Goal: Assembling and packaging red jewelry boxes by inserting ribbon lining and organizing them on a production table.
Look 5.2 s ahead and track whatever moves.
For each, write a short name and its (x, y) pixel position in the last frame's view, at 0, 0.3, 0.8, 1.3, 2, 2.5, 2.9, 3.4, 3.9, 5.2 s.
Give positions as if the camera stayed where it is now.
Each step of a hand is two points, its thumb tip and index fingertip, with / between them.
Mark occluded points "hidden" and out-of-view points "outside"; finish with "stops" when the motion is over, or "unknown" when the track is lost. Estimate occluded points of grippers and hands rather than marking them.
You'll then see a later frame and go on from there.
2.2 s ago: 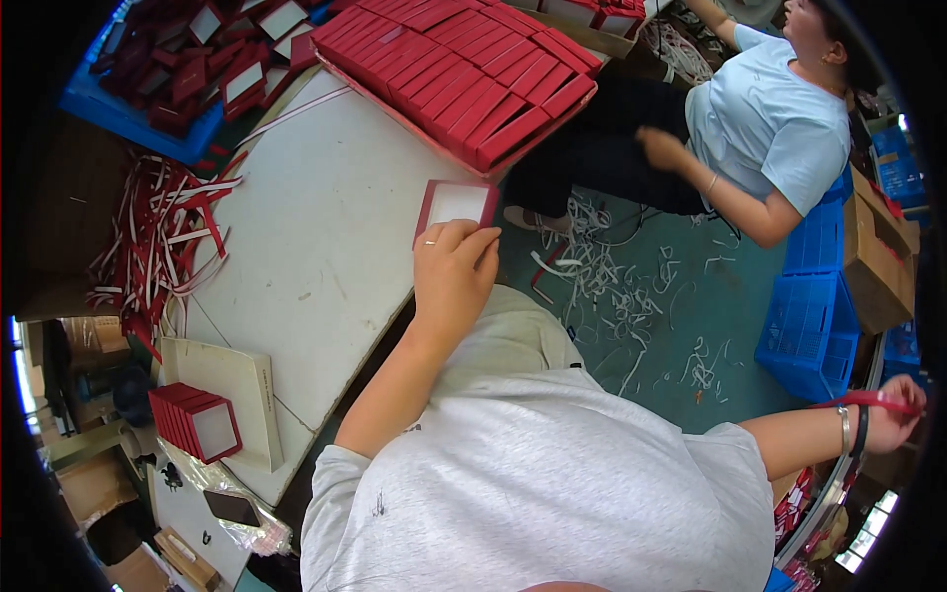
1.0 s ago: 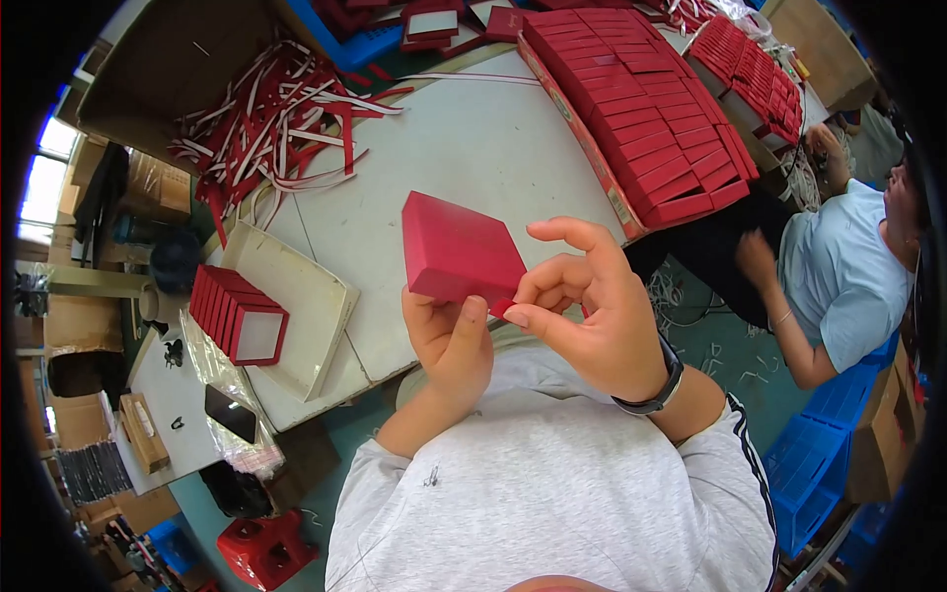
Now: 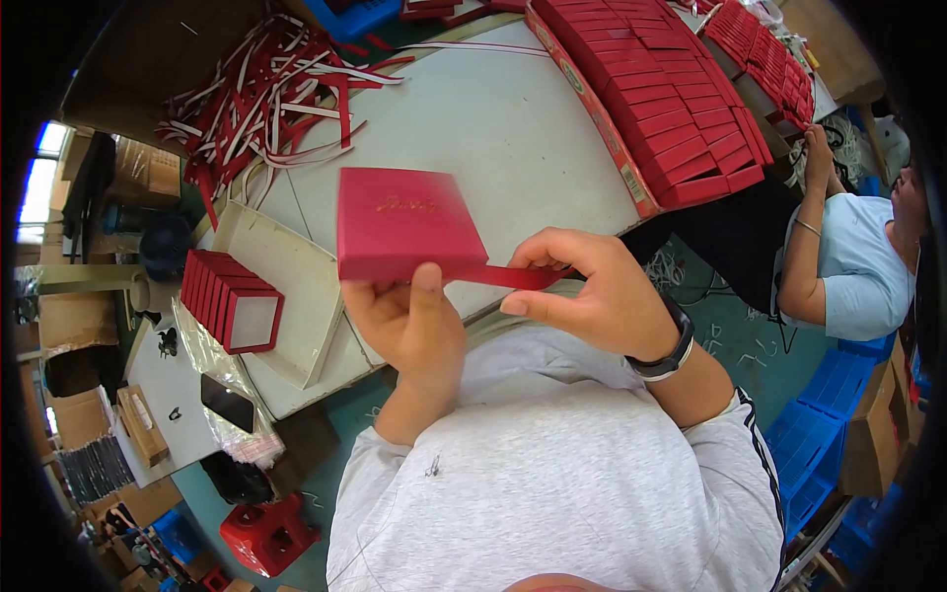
red jewelry box lid: (405, 225) (373, 221) (369, 231) (338, 235) (351, 229) (418, 230) (433, 241) (431, 238) (445, 251) (432, 236)
red ribbon strip: (500, 275) (483, 259) (482, 267) (474, 245) (478, 247) (489, 245) (510, 229) (510, 231) (535, 235) (540, 252)
left hand: (415, 275)/(373, 246) (394, 252)/(353, 236) (368, 271)/(341, 253) (329, 270)/(317, 253) (321, 281)/(321, 263) (345, 265)/(360, 233) (352, 264)/(376, 241) (344, 260)/(375, 239) (347, 268)/(379, 255) (501, 292)/(366, 215)
right hand: (509, 298)/(523, 255) (520, 279)/(530, 266) (546, 288)/(551, 275) (587, 249)/(604, 243) (579, 234)/(594, 237) (566, 201)/(576, 205) (553, 202)/(567, 201) (554, 203)/(566, 206) (529, 220)/(540, 223) (497, 272)/(511, 261)

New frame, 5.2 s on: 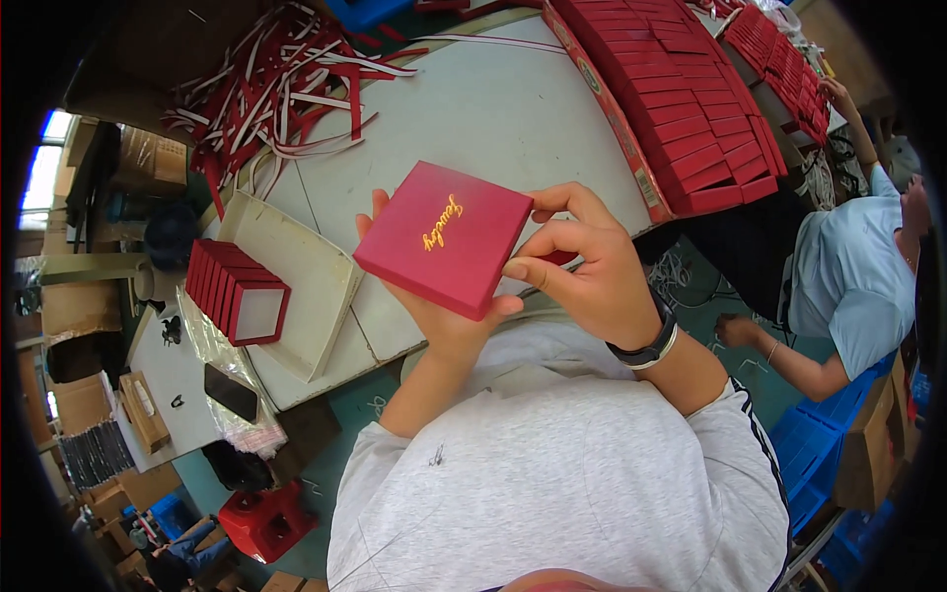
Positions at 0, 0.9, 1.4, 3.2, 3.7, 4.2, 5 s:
red jewelry box lid: (444, 237) (320, 244) (365, 240) (431, 244) (426, 236) (444, 238) (419, 235)
red ribbon strip: (553, 258) (452, 266) (473, 255) (481, 260) (483, 250) (487, 254) (506, 222)
left hand: (514, 298)/(377, 211) (334, 263)/(264, 235) (331, 280)/(329, 217) (336, 273)/(418, 190) (339, 272)/(407, 198) (350, 266)/(430, 190) (339, 255)/(418, 186)
right hand: (510, 276)/(524, 265) (568, 276)/(579, 260) (595, 241)/(612, 230) (516, 216)/(527, 200) (527, 212)/(537, 202) (523, 206)/(531, 200) (552, 233)/(556, 223)

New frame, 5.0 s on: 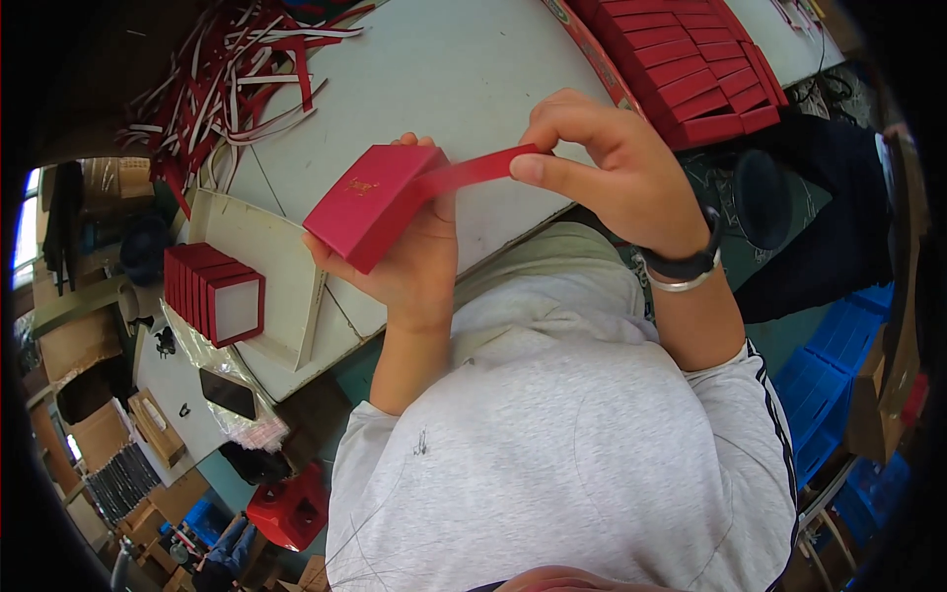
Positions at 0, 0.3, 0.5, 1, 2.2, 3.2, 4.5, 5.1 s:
red jewelry box lid: (374, 201) (370, 200) (372, 203) (385, 203) (434, 294) (440, 327) (246, 313) (255, 314)
red ribbon strip: (466, 172) (444, 181) (438, 182) (439, 184) (445, 277) (440, 327) (244, 311) (249, 310)
left hand: (293, 239)/(365, 148) (291, 242)/(358, 151) (296, 235)/(370, 149) (307, 232)/(388, 149) (369, 317)/(367, 238) (384, 344)/(355, 320) (265, 373)/(250, 367) (285, 331)/(234, 331)
right hand: (519, 177)/(524, 165) (530, 131)/(530, 125) (513, 125)/(510, 122) (497, 131)/(499, 129) (485, 291)/(469, 274) (503, 370)/(510, 347) (243, 318)/(252, 327) (254, 303)/(267, 307)

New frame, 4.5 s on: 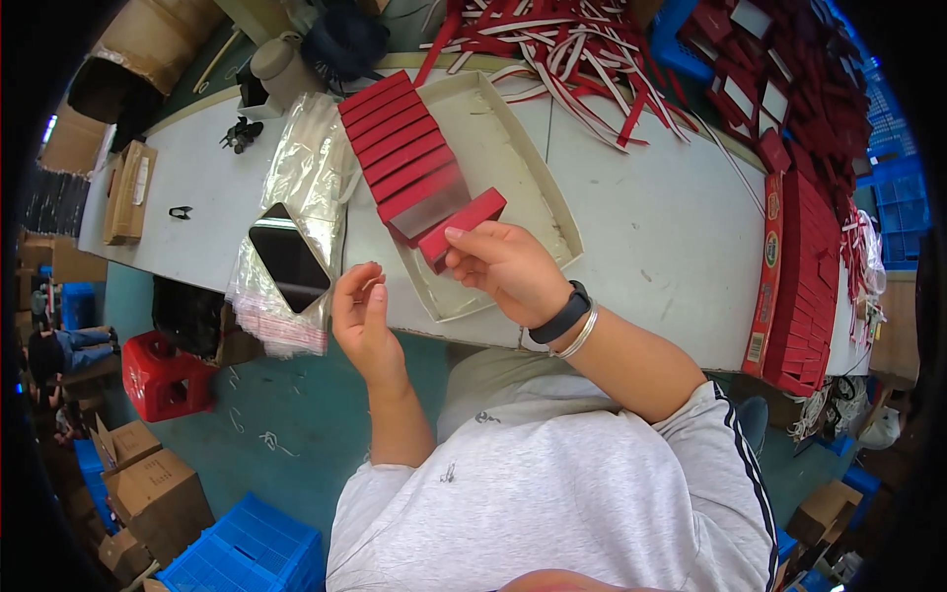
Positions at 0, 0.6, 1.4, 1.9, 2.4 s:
red jewelry box lid: (462, 229) (434, 229) (434, 220) (441, 205) (455, 215)
red ribbon strip: (462, 226) (431, 220) (434, 218) (441, 205) (450, 211)
left hand: (381, 288)/(366, 266) (434, 269)/(376, 215) (404, 241)/(360, 193) (436, 234)/(392, 177) (435, 236)/(398, 184)
right hand: (452, 231)/(452, 247) (476, 231)/(460, 240) (477, 182)/(460, 165) (480, 170)/(454, 163) (522, 236)/(494, 166)

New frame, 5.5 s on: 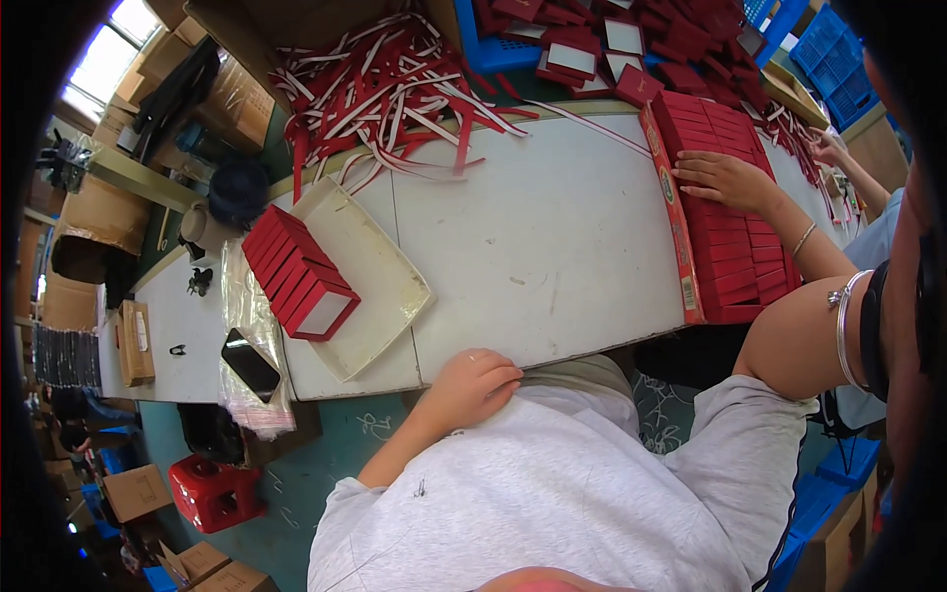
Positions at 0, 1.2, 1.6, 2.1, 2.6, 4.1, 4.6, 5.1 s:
red jewelry box lid: (570, 62) (582, 63) (496, 250) (490, 289) stops
red ribbon strip: (465, 141) (465, 141) (465, 141) (456, 171) (472, 301) (582, 287) (541, 244) (544, 245)

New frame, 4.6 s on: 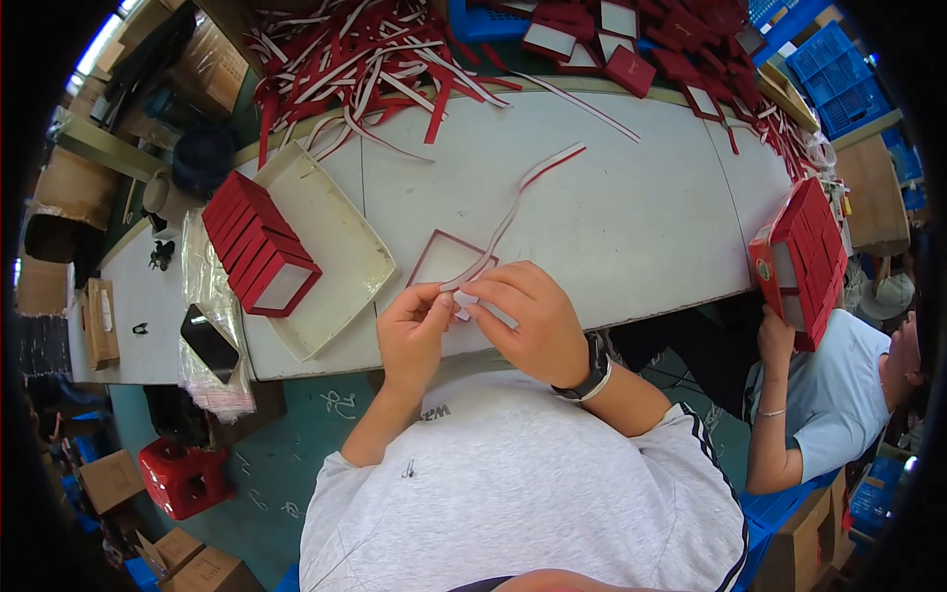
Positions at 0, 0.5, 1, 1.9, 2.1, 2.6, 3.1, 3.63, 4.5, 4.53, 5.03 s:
red jewelry box lid: (450, 263) (450, 263) (450, 263) (450, 263) (455, 258) (468, 244) (464, 259) (483, 350) (480, 274) (479, 273) (473, 283)
red ribbon strip: (506, 222) (509, 223) (507, 226) (537, 364) (544, 376) (809, 357) (590, 378) (604, 371) (551, 374) stops
left hand: (445, 296)/(450, 293) (454, 308)/(452, 302) (460, 310)/(458, 307) (467, 307)/(495, 295) (488, 301)/(516, 291) (466, 285)/(457, 269) (443, 317)/(443, 275) (437, 275)/(493, 283) (464, 301)/(479, 273) (464, 302)/(480, 274) (502, 317)/(500, 294)
right hand: (478, 313)/(478, 295) (483, 311)/(474, 292) (505, 297)/(504, 291) (619, 342)/(606, 332) (520, 332)/(496, 305) (886, 448)/(884, 457) (610, 386)/(601, 359) (591, 373)/(591, 371) (518, 328)/(533, 330) (519, 326)/(533, 328) (525, 317)/(541, 320)

